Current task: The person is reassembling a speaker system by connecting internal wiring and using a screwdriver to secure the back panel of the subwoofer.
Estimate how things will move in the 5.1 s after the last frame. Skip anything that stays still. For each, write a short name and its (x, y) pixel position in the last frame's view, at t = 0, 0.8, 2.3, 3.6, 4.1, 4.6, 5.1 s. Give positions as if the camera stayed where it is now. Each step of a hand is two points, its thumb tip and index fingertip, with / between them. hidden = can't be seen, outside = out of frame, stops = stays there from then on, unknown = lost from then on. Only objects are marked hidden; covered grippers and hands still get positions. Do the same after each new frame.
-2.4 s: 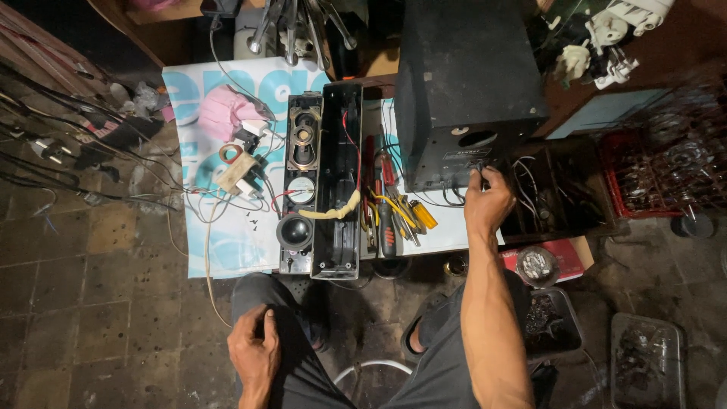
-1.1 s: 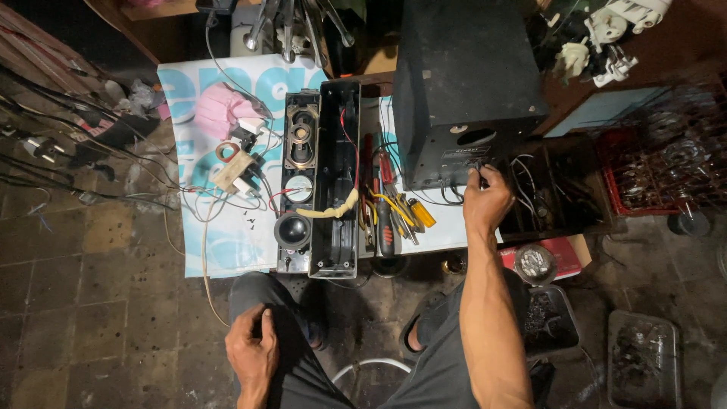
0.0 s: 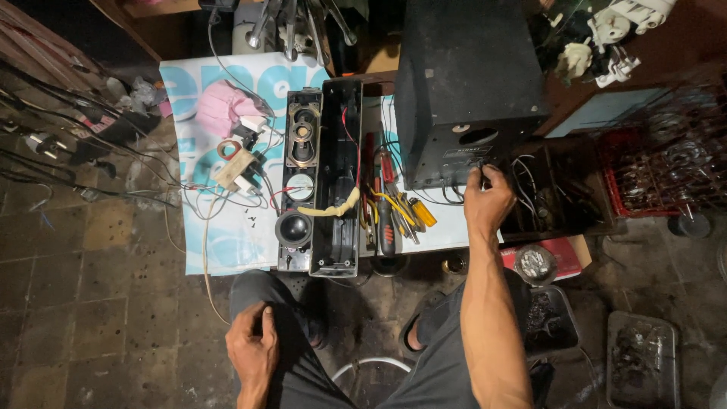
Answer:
thin black speaker cable: (354, 285) hidden (348, 297) (355, 312) (351, 305) (361, 304) (357, 288)
left hand: (267, 313)/(263, 306) (271, 312)/(265, 302) (297, 277)/(297, 279) (346, 335)/(343, 325) (320, 352)/(318, 337) (304, 345)/(308, 329) (318, 331)/(322, 319)
right hand: (475, 173)/(483, 169) (385, 228)/(391, 224) (350, 229)/(352, 207) (366, 347)/(365, 346) (380, 344)/(376, 330) (381, 322)/(379, 310) (381, 235)/(381, 227)

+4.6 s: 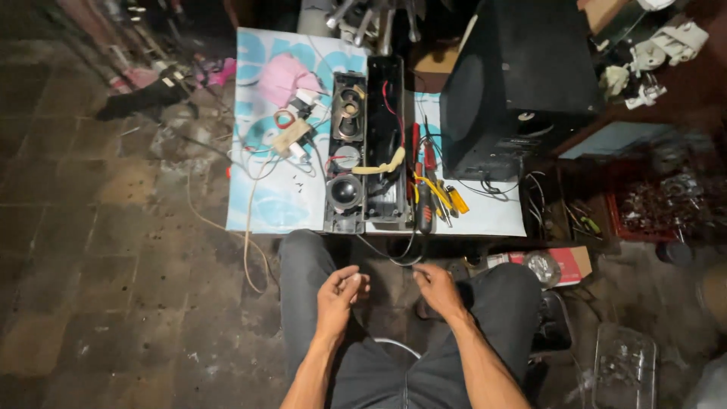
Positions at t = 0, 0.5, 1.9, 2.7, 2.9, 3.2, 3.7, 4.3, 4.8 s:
red-handled screwdriver: (429, 158) (429, 158) (474, 237) (507, 212) (511, 208) (513, 207) (521, 218) (501, 221) (508, 222)
left hand: (356, 280)/(357, 270) (364, 275)/(365, 268) (404, 282)/(400, 272) (405, 287)/(399, 279) (405, 285)/(400, 278) (405, 284)/(400, 277) (405, 285)/(400, 278) (406, 289)/(401, 281) (408, 293)/(403, 285)
right hand: (418, 277)/(415, 268) (428, 199)/(428, 193) (480, 245)/(483, 216) (508, 190)/(506, 187) (514, 185)/(513, 181) (514, 184)/(513, 180) (523, 212)/(530, 202) (503, 224)/(504, 215) (510, 219)/(504, 218)

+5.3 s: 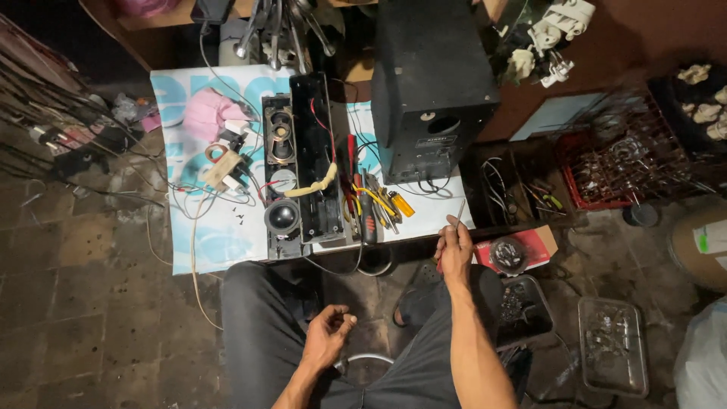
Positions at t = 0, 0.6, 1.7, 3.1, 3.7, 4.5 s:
red-handled screwdriver: (451, 236) (439, 241) (461, 173) (355, 185) (323, 213) (412, 202)
left hand: (353, 322)/(350, 313) (351, 322)/(348, 315) (351, 337)/(343, 329) (351, 337)/(343, 326) (351, 332)/(346, 321) (387, 121)/(385, 100)
right hand: (450, 228)/(447, 216) (438, 235)/(431, 239) (447, 163)/(447, 173) (344, 182)/(349, 194) (316, 215)/(322, 209) (409, 204)/(413, 189)

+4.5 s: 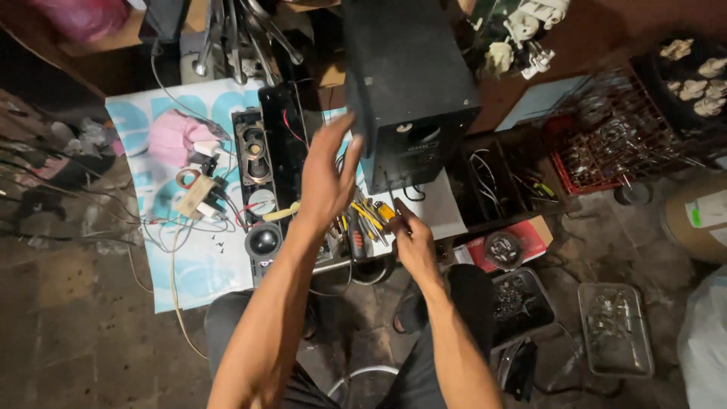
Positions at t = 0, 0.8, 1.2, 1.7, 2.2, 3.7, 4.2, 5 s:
red-handled screwdriver: (399, 219) (394, 209) (394, 216) (388, 209) (387, 213) (386, 221) (389, 225) (453, 244)
left hand: (359, 147)/(355, 124) (394, 114)/(395, 91) (393, 113)/(393, 90) (388, 117)/(386, 93) (384, 117)/(384, 95) (244, 321)/(248, 313) (316, 297)/(316, 286) (371, 203)/(368, 195)
right hand: (396, 222)/(398, 205) (396, 217)/(397, 203) (403, 218)/(397, 207) (385, 214)/(384, 207) (403, 215)/(388, 213) (379, 226)/(382, 217) (390, 222)/(382, 213) (456, 244)/(450, 235)

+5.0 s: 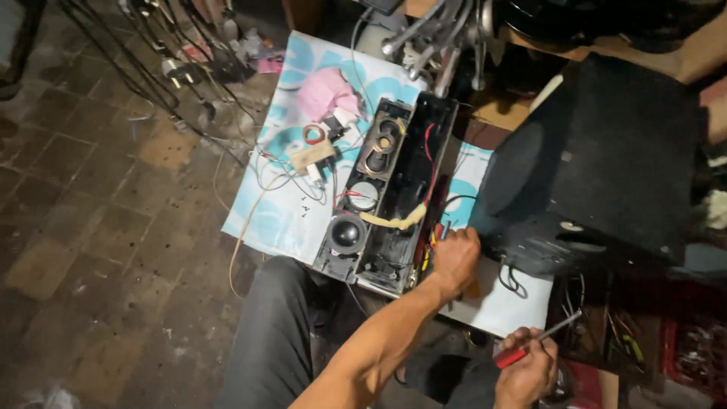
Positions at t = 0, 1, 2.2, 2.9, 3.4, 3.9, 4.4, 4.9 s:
red-handled screwdriver: (532, 343) (339, 169) (347, 200) (473, 267) (476, 270) (472, 291) (479, 293) (480, 274)
left hand: (466, 249)/(468, 240) (300, 145)/(274, 152) (309, 133)/(282, 130) (558, 189)/(570, 158) (557, 190)/(568, 163) (542, 189)/(554, 166) (539, 197)/(547, 166) (515, 200)/(522, 170)
right hand: (535, 346)/(533, 333) (320, 177)/(321, 180) (332, 191)/(346, 183) (470, 276)/(475, 262) (475, 278)/(478, 265) (481, 274)/(470, 279) (492, 289)/(476, 274) (468, 266)/(468, 273)

